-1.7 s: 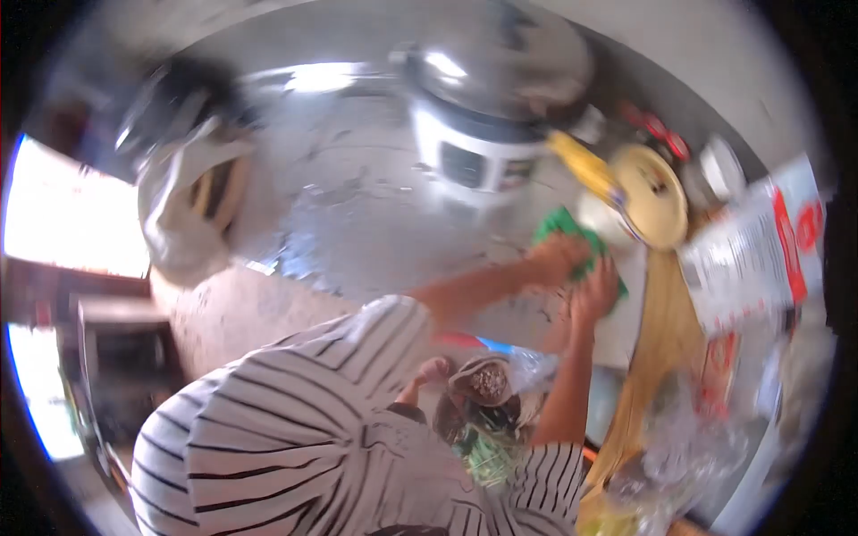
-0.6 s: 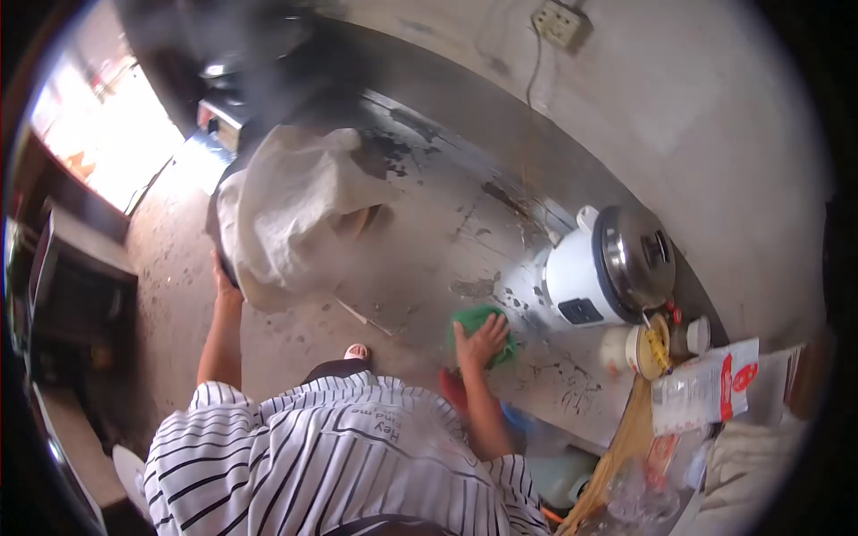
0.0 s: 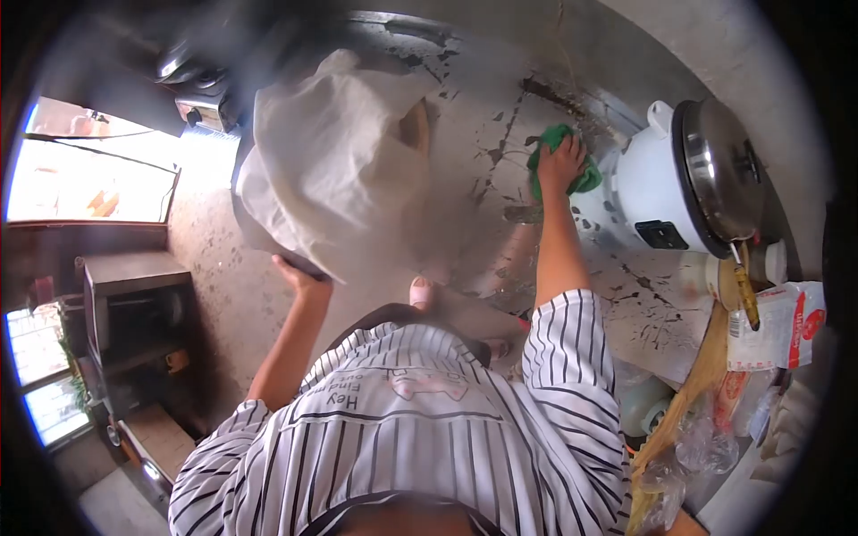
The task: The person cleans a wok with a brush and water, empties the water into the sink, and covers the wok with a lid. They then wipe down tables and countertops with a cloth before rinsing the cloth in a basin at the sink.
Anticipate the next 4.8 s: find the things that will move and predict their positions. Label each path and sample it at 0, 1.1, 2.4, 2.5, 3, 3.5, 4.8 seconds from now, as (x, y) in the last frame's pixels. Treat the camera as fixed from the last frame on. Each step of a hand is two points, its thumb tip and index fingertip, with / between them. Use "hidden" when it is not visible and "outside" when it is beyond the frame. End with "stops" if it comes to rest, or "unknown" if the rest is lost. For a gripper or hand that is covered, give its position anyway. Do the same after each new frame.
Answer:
green cleaning cloth: (562, 162) (665, 358) (702, 373) (702, 368) (707, 365) (726, 387) (403, 412)
basin draped with white cloth: (332, 167) (331, 140) stops
enamel pot with yellow lid: (717, 279) (717, 279) (733, 279) (727, 271) (719, 253) stops
left hand: (272, 257)/(291, 241) (372, 274)/(398, 292) (728, 303)/(723, 300) (721, 292)/(716, 291) (714, 267)/(709, 260) (714, 271)/(705, 271) (356, 433)/(362, 414)
right hand: (541, 149)/(565, 136) (658, 344)/(679, 340) (704, 362)/(711, 368) (703, 355)/(710, 360) (715, 372)/(709, 361) (729, 400)/(732, 388) (460, 388)/(445, 381)

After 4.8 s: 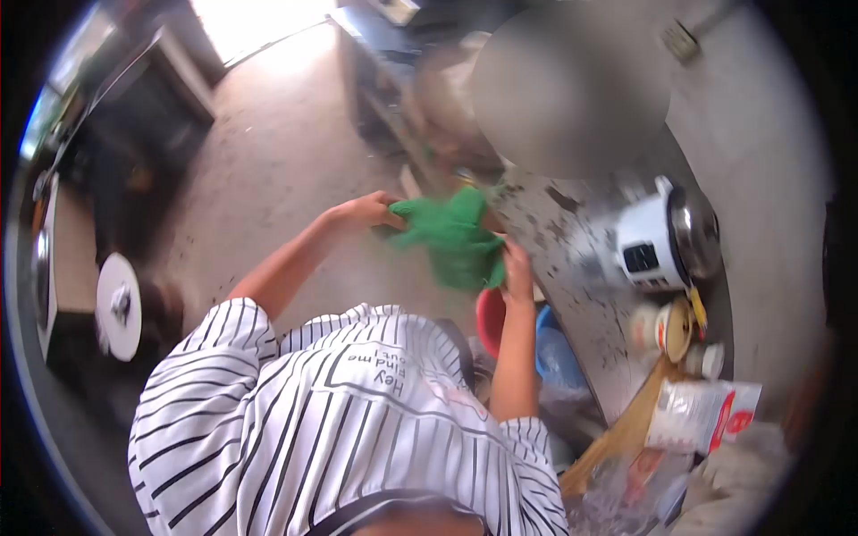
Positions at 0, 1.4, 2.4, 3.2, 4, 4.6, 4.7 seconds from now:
green cleaning cloth: (453, 237) (126, 141) (107, 39) (132, 71) (117, 73) (135, 74) (133, 74)
left hand: (410, 223)/(421, 216) (122, 112)/(127, 101) (95, 53)/(97, 49) (120, 77)/(121, 78) (121, 71)/(127, 70) (120, 78)/(124, 88) (119, 79)/(125, 86)
right hand: (503, 247)/(494, 237) (144, 123)/(140, 126) (118, 23)/(116, 22) (141, 74)/(142, 66) (109, 74)/(111, 71) (142, 66)/(146, 62) (141, 69)/(145, 65)

